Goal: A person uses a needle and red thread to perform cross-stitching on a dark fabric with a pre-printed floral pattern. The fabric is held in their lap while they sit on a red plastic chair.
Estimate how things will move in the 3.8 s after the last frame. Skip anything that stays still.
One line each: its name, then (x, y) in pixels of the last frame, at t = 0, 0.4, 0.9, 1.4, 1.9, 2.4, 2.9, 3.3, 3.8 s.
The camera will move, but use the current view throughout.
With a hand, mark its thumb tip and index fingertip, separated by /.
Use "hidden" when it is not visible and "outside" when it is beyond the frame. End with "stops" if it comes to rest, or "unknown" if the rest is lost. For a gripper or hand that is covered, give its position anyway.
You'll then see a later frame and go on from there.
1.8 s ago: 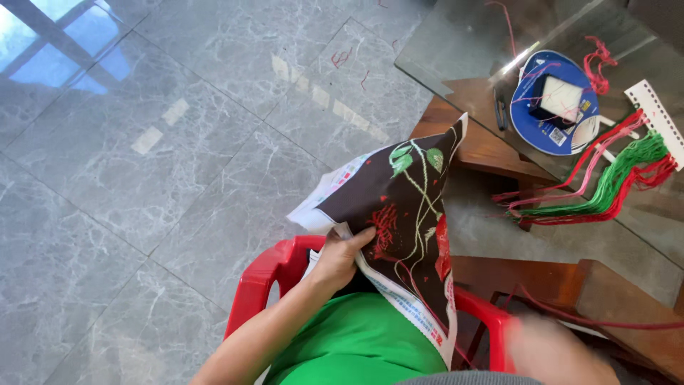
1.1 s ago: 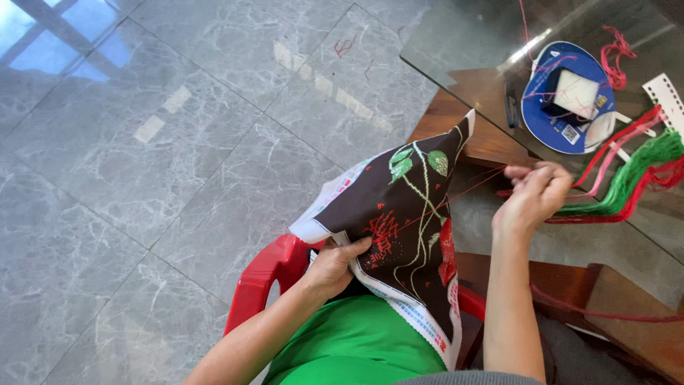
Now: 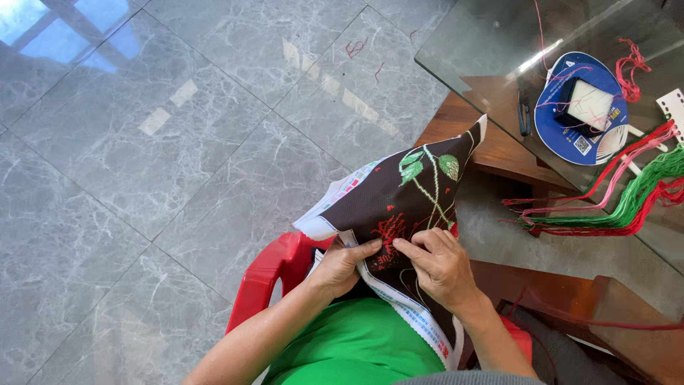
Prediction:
needle with red thread: (392, 243) (392, 242) (392, 243) (395, 242) (395, 244) (397, 247) (398, 250) (398, 250) (401, 254)
left hand: (387, 241)/(379, 223) (387, 240)/(379, 220) (388, 242)/(382, 225) (390, 244)/(385, 223) (387, 248)/(386, 224) (386, 252)/(386, 229) (388, 254)/(391, 234) stops
right hand: (408, 247)/(395, 243) (413, 246)/(394, 242) (413, 243)/(396, 243) (410, 241)/(395, 244) (412, 242)/(400, 247) (406, 243)/(396, 251) stops

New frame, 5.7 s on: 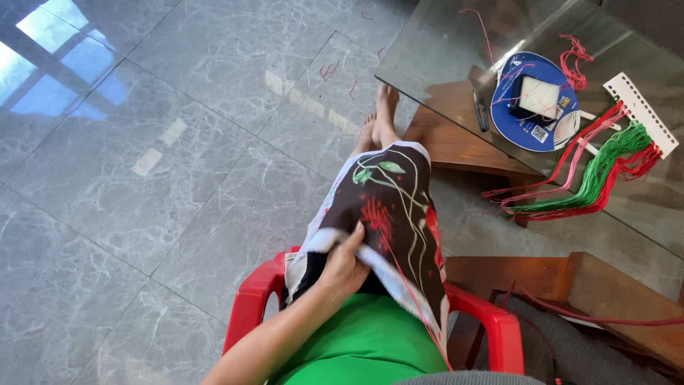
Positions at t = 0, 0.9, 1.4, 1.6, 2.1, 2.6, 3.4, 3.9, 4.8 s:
dark floral cross-stitch fabric: (383, 214) (371, 204) (371, 197) (384, 195) (404, 205) (391, 197) (383, 197) stops
needle with red thread: (415, 299) (438, 255) (448, 236) (455, 239) (456, 276) (471, 274) (435, 266) (418, 264) (416, 264)
left hand: (362, 222)/(368, 214) (320, 227)/(320, 214) (371, 237)/(373, 237) (368, 213)/(368, 201) (365, 252)/(375, 246) (393, 243)/(396, 234) (404, 265)/(397, 243) stops
right hand: (433, 377)/(444, 320) (433, 258)/(424, 254) (463, 242)/(454, 241) (475, 246)/(467, 241) (476, 279)/(464, 274) (483, 283)/(481, 268) (440, 276)/(438, 268) (426, 271)/(422, 266) (424, 271)/(419, 266)

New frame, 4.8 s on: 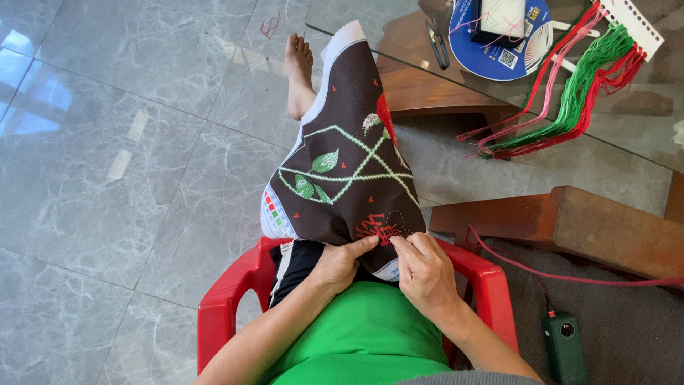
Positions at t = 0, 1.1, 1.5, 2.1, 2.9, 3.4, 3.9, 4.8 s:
needle with red thread: (389, 238) (388, 241) (385, 240) (384, 240) (380, 236) (399, 198) (500, 119) (382, 246)
right hand: (399, 244)/(392, 240) (397, 240)/(389, 238) (395, 240)/(386, 238) (394, 241)/(387, 238) (384, 239)/(381, 234) (435, 142)/(426, 148) (587, 93)/(574, 99) (387, 247)/(384, 244)

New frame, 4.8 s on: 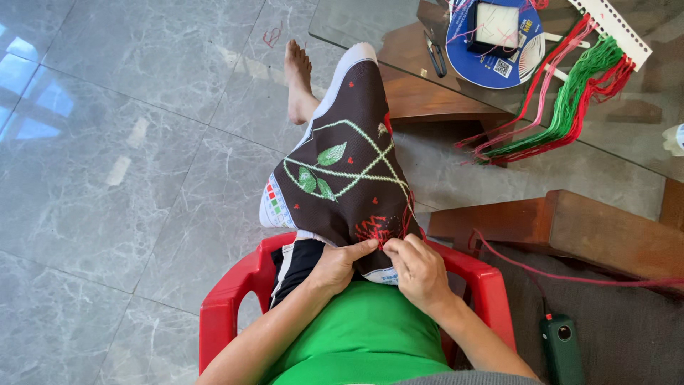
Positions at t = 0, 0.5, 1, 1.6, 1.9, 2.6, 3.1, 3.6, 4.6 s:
right hand: (387, 249)/(385, 246) (403, 257)/(396, 249) (394, 251)/(389, 241) (395, 252)/(388, 241) (394, 251)/(388, 240) (391, 247)/(385, 240) stops

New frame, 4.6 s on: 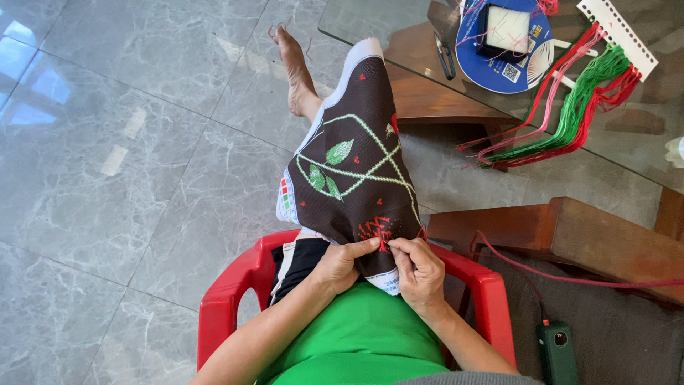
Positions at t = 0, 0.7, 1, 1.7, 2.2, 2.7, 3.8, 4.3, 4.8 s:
dark floral cross-stitch fabric: (353, 171) (343, 172) (340, 167) (344, 163) (344, 167) (360, 174) (353, 175) stops
needle with red thread: (387, 244) (379, 233) (372, 202) (446, 80) (379, 183) (407, 200) (373, 212) (366, 224) (378, 215)
left hand: (382, 243)/(377, 225) (386, 241)/(375, 217) (381, 233)/(366, 204) (357, 217)/(336, 180) (358, 224)/(348, 207) (360, 196)/(357, 198) (363, 212)/(350, 205) (368, 217)/(355, 205) (367, 216)/(354, 205)
right hand: (394, 246)/(388, 244) (384, 237)/(382, 231) (380, 203)/(378, 205) (514, 33)/(505, 36) (389, 177)/(387, 176) (410, 196)/(412, 191) (374, 211)/(375, 210) (369, 224)/(371, 225) (388, 218)/(381, 216)

